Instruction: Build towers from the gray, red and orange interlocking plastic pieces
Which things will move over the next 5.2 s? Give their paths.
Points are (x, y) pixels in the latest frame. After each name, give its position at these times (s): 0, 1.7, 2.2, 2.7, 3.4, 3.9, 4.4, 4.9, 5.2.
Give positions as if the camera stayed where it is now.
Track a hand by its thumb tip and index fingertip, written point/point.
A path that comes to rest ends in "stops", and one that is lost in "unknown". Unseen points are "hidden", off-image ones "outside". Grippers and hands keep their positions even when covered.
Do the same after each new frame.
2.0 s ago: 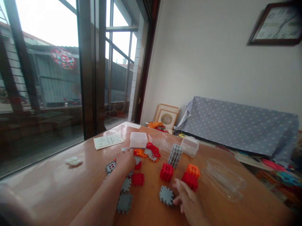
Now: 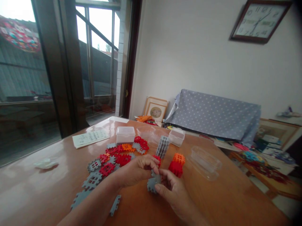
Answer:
gray solid interlocking tile: (154, 173) (155, 183) stops
gray solid interlocking tile: (132, 157) (132, 157) (132, 157) (132, 157) (132, 157) (132, 157) (133, 155) (144, 151) (157, 168)
right hand: (157, 184)/(156, 172) (161, 195)/(159, 183) (159, 190)/(158, 181) (160, 193)/(158, 186) (163, 192)/(159, 179) (165, 190)/(159, 179) (165, 190)/(159, 178) (163, 181)/(160, 172) (161, 182)/(164, 163)

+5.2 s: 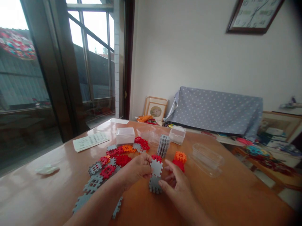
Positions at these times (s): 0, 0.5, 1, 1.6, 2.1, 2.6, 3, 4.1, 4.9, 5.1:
gray solid interlocking tile: (157, 168) (159, 176) (156, 181) stops
gray solid interlocking tile: (118, 207) (118, 207) (118, 207) (118, 207) (118, 207) (118, 207) (118, 207) (118, 207) (119, 192) (122, 186)
left hand: (154, 171)/(153, 163) (151, 167)/(151, 167) (147, 180)/(150, 178) (144, 190)/(149, 182) (144, 190)/(146, 189) unknown
right hand: (162, 182)/(165, 162) (162, 185)/(161, 172) (161, 189)/(160, 177) (161, 196)/(160, 176) (160, 198)/(159, 168) (160, 197)/(158, 171) (160, 197)/(158, 171) (157, 196)/(159, 171) (162, 182)/(159, 173) (165, 178)/(161, 172)

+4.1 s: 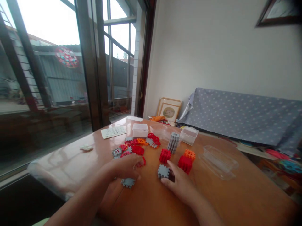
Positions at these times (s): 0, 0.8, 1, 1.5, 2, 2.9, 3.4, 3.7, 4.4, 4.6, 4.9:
red solid interlocking tile: (142, 161) (142, 161) (142, 161) (142, 161) (147, 155) (162, 156) (165, 159) (174, 157) (186, 157) stops
gray solid interlocking tile: (128, 182) (133, 172) (136, 168) (136, 172) stops
left hand: (137, 177)/(142, 168) (135, 183)/(138, 163) (138, 177)/(140, 160) (147, 163)/(145, 159) (145, 157)/(146, 157) (160, 155)/(159, 150) (164, 159)/(162, 154) (163, 157)/(162, 154) (157, 151)/(155, 151) stops
right hand: (164, 180)/(167, 162) (169, 167)/(167, 161) (172, 164)/(169, 161) (173, 162)/(169, 161) (174, 161)/(170, 160) (165, 170)/(170, 155) (166, 169)/(170, 155) (175, 164)/(178, 154) (187, 161)/(190, 156) (187, 162)/(190, 156) (192, 159)/(193, 155)

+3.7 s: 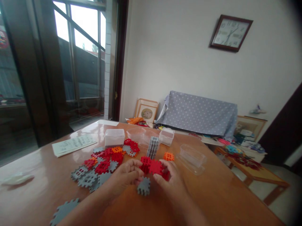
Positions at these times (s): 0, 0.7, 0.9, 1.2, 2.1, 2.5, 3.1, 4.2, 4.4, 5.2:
red solid interlocking tile: (156, 168) (167, 164) stops
gray solid interlocking tile: hidden hidden hidden hidden hidden (115, 164) (128, 159) (144, 181) stops
left hand: (144, 172)/(142, 166) (136, 164)/(134, 164) (136, 164)/(134, 164) (135, 164)/(134, 164) (113, 164)/(114, 160) (115, 167)/(114, 166) (125, 158)/(124, 161) (135, 171)/(134, 172) (133, 168)/(131, 171) (120, 161)/(120, 163)
right hand: (157, 175)/(159, 162) (168, 168)/(171, 160) (168, 168)/(171, 160) (172, 164)/(173, 160) (151, 179)/(150, 186) (150, 179)/(150, 186) (151, 179)/(149, 183) (148, 191)/(149, 179) (148, 191)/(149, 179) (125, 214)/(118, 201)

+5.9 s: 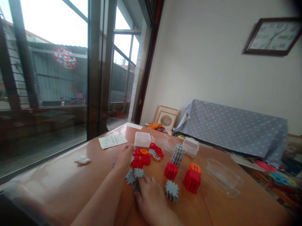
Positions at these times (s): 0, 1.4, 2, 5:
gray solid interlocking tile: (138, 186) (171, 189) (171, 189) hidden
gray solid interlocking tile: (132, 158) (166, 173) (180, 176) (175, 186)
left hand: (135, 147)/(135, 148) (163, 168)/(163, 169) (167, 170)/(166, 171) (151, 157)/(148, 153)
right hand: (139, 193)/(138, 183) (170, 180)/(172, 164) (180, 184)/(180, 171) (205, 173)/(196, 166)

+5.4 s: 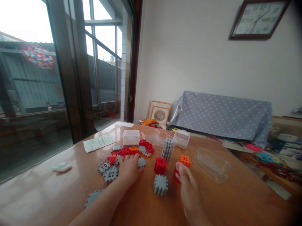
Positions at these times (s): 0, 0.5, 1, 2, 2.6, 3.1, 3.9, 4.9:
gray solid interlocking tile: (141, 163) (147, 158) (162, 173) (162, 181) stops
left hand: (142, 168)/(140, 158) (144, 165)/(144, 152) (157, 179)/(161, 162) (156, 178)/(160, 175) (134, 161)/(137, 161) (123, 162)/(122, 159) (123, 150)/(122, 147) (125, 172)/(126, 168)
right hand: (183, 168)/(177, 164) (180, 168)/(176, 164) (167, 184)/(167, 165) (165, 189)/(164, 174) (168, 178)/(167, 174) (169, 178)/(167, 176) (168, 180)/(165, 178) (176, 172)/(172, 172)

